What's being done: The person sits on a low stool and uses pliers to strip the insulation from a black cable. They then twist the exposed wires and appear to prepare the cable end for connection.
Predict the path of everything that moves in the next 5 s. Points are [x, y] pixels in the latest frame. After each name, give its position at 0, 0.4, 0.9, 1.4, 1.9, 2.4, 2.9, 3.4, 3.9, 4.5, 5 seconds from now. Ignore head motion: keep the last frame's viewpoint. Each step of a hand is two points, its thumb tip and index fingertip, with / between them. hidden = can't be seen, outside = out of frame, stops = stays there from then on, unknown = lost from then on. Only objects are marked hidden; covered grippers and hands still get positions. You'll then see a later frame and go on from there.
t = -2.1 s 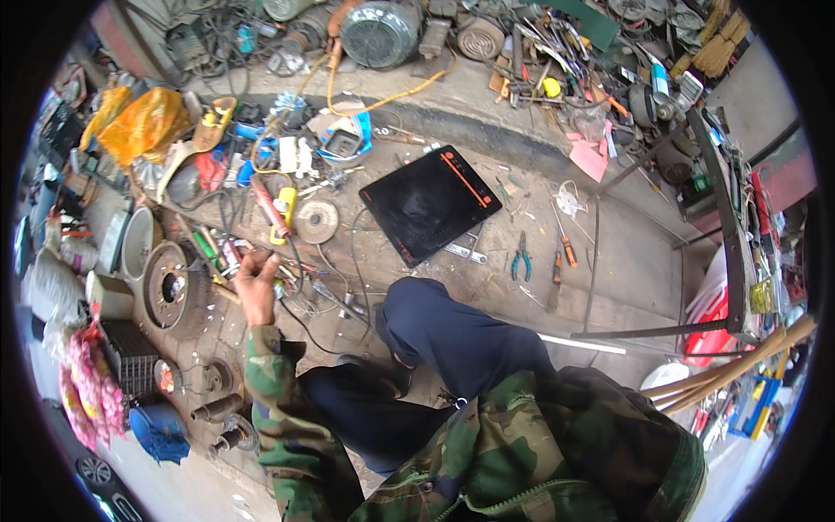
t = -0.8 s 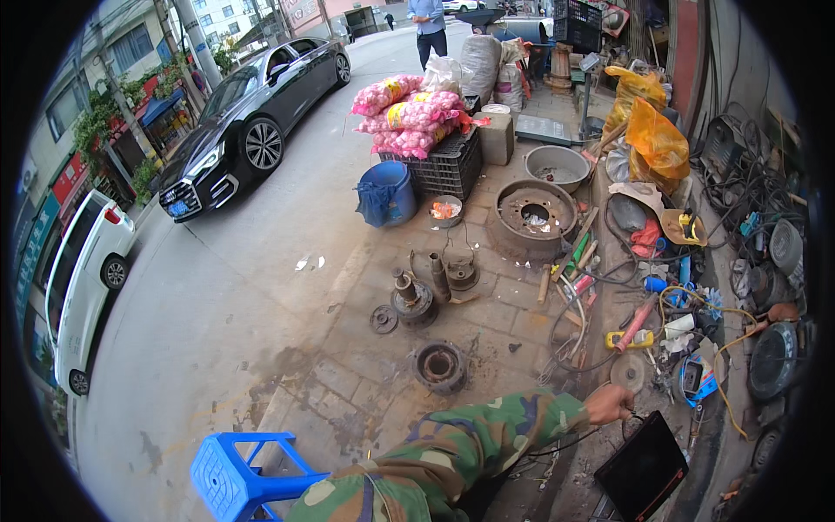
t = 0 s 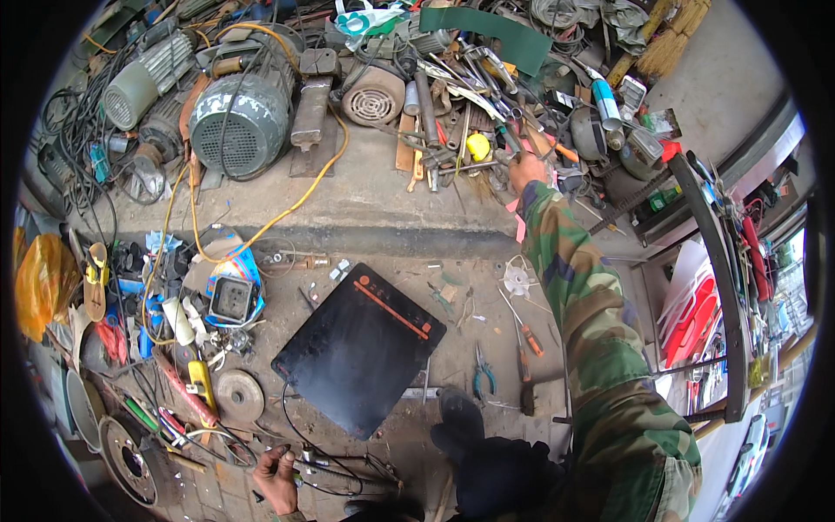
black power cable: [317, 450] [325, 460] [335, 471] [323, 483] outside outside outside [335, 485] [354, 510] outside outside
teal utility knife: hidden hidden hidden [536, 233] outside [331, 515] [404, 503] [414, 484] [393, 487] outside outside
small white and green plug: hidden hidden hidden hidden hidden hidden [292, 472] [280, 390] [273, 405] stops
left hand: [291, 454]/[287, 453] [299, 442]/[293, 437] [296, 424]/[290, 421] [283, 460]/[277, 458] outside outside [274, 466]/[281, 463] [278, 390]/[271, 385] [302, 452]/[302, 442] outside outside
right hand: [512, 160]/[516, 158] [454, 157]/[458, 152] [448, 170]/[451, 165] [528, 221]/[517, 222] outside outside/[340, 519] outside/[408, 519] [401, 501]/[407, 498] [386, 508]/[394, 504] outside outside

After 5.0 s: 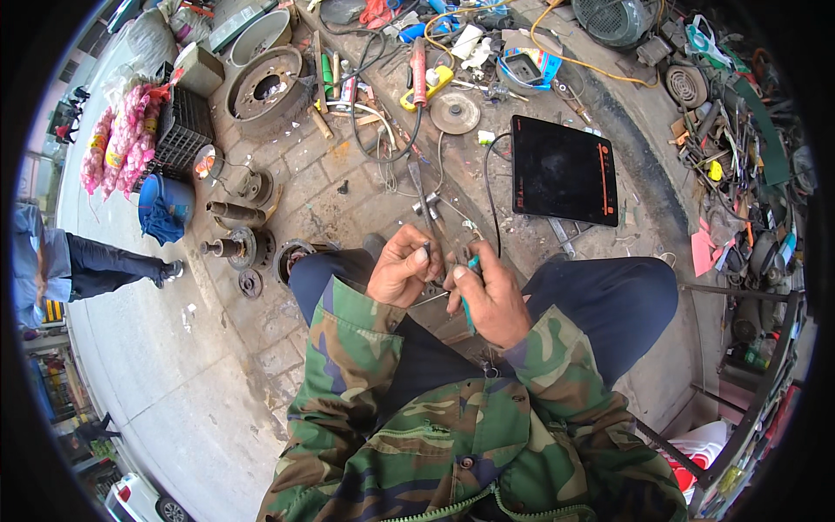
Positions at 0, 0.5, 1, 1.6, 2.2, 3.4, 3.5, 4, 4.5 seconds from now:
black power cable: [496, 228] [511, 233] [509, 232] [508, 233] [505, 232] [482, 239] [479, 241] [473, 222] [468, 228]
teal utility knife: [467, 277] [472, 267] [472, 266] [472, 267] [471, 268] [493, 301] [495, 303] [508, 286] [521, 289]
left hand: [422, 252]/[422, 246] [438, 243]/[442, 234] [441, 246]/[442, 237] [443, 252]/[442, 242] [445, 247]/[444, 241] [470, 290]/[461, 285] [472, 293]/[461, 288] [482, 279]/[477, 276] [492, 283]/[485, 279]
right hand: [458, 269]/[457, 256] [459, 265]/[465, 253] [459, 263]/[464, 254] [460, 266]/[465, 256] [461, 266]/[465, 257] [482, 305]/[491, 294] [485, 307]/[494, 296] [499, 294]/[508, 284] [510, 295]/[520, 288]

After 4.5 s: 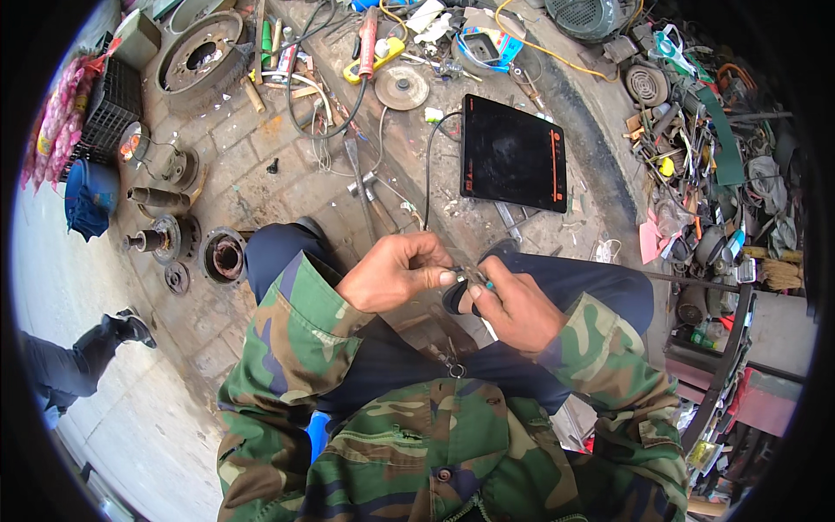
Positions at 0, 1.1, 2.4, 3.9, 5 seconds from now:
black power cable: [427, 215] [460, 229] [446, 202] [489, 199] [487, 200]
teal utility knife: [487, 284] [485, 297] [508, 268] [470, 292] [481, 273]
left hand: [455, 279]/[445, 273] [462, 287]/[438, 283] [447, 249]/[440, 248] [426, 230]/[426, 226] [432, 235]/[423, 234]
right hand: [475, 292]/[484, 282] [469, 302]/[480, 295] [498, 239]/[486, 247] [462, 234]/[445, 241] [458, 243]/[445, 250]

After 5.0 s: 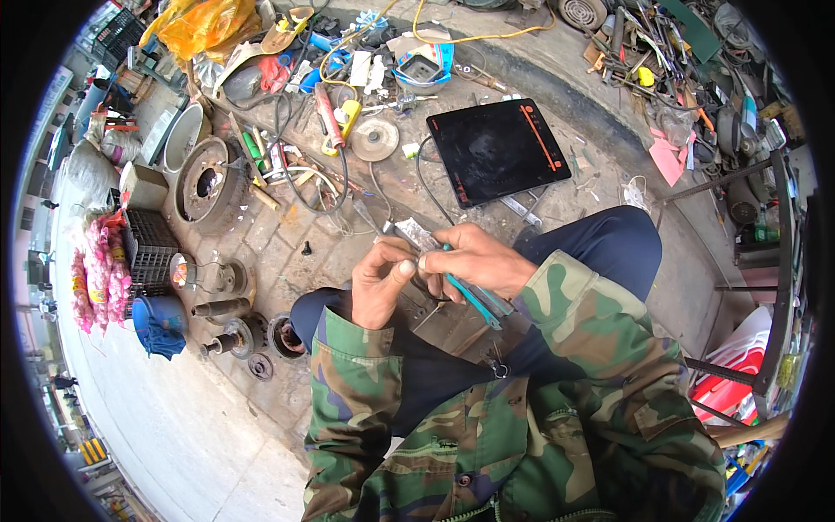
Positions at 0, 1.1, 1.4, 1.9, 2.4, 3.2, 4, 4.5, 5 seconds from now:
black power cable: [444, 214] [462, 245] [453, 237] [445, 237] [433, 229] [438, 220] [435, 222] [436, 220] [430, 216]
teal utility knife: [461, 279] [430, 296] [441, 295] [441, 287] [442, 297] [438, 290] [444, 293] [452, 287] [448, 283]
left hand: [411, 263]/[408, 265] [391, 265]/[388, 275] [398, 268]/[400, 280] [404, 272]/[403, 282] [399, 273]/[402, 297] [386, 262]/[397, 288] [384, 254]/[394, 282] [389, 257]/[396, 270] [405, 261]/[406, 255]
right hand: [425, 263]/[424, 272] [401, 272]/[401, 280] [413, 274]/[409, 279] [412, 278]/[412, 280] [417, 279]/[418, 285] [413, 265]/[412, 275] [419, 259]/[420, 279] [421, 256]/[425, 276] [421, 255]/[415, 272]

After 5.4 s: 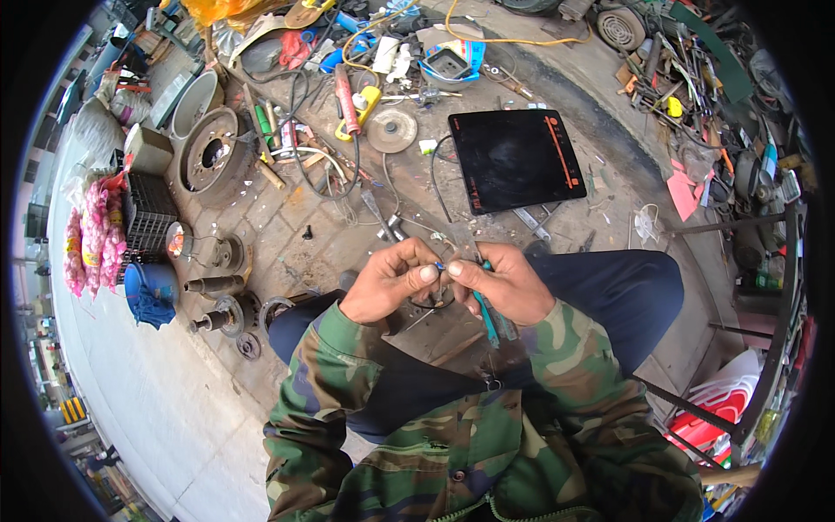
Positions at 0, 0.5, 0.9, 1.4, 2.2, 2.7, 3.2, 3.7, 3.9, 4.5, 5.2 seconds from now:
black power cable: [447, 218] [454, 223] [455, 224] [453, 225] [439, 231] [446, 232] [446, 234] [443, 229] [450, 228] [451, 234] [394, 287]
teal utility knife: [484, 295] [496, 308] [479, 289] [475, 290] [475, 305] [476, 302] [473, 302] [475, 286] [520, 281] [559, 266] hidden
left hand: [432, 271]/[435, 270] [448, 279]/[453, 276] [451, 281]/[450, 280] [453, 287]/[447, 287] [461, 309]/[445, 302] [459, 304]/[452, 302] [462, 306]/[451, 304] [455, 286]/[454, 281] [446, 270]/[444, 266] [412, 239]/[412, 234] [381, 234]/[388, 233]
right hand: [454, 264]/[451, 277] [474, 284]/[476, 294] [468, 291]/[482, 294] [467, 297]/[480, 297] [468, 313]/[481, 313] [467, 314]/[473, 310] [463, 315]/[466, 316] [465, 295]/[475, 293] [511, 244]/[502, 259] [573, 250]/[574, 252] [391, 221]/[401, 243]

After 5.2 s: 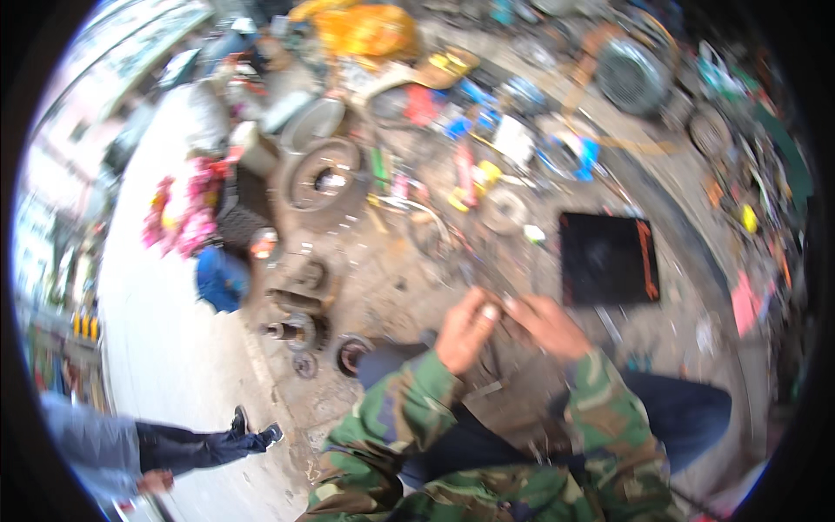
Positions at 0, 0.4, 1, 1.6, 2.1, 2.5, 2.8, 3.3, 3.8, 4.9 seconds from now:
black power cable: [493, 359] [508, 375] [495, 369] [463, 371] [471, 354] [488, 375] [498, 382] [475, 365] [488, 374] [491, 372]
left hand: [496, 311]/[499, 311] [490, 306]/[484, 307] [472, 288]/[459, 291] [436, 291]/[435, 301] [426, 283]/[426, 292] [428, 284]/[428, 290] [440, 283]/[436, 289] [448, 281]/[447, 291] [445, 273]/[448, 281] [428, 270]/[430, 275]
right hand: [507, 302]/[508, 322] [495, 305]/[490, 325] [478, 297]/[478, 309] [440, 301]/[447, 308] [434, 294]/[441, 310] [437, 296]/[447, 307] [447, 294]/[457, 306] [458, 276]/[450, 299] [453, 273]/[453, 295] [460, 290]/[471, 300]

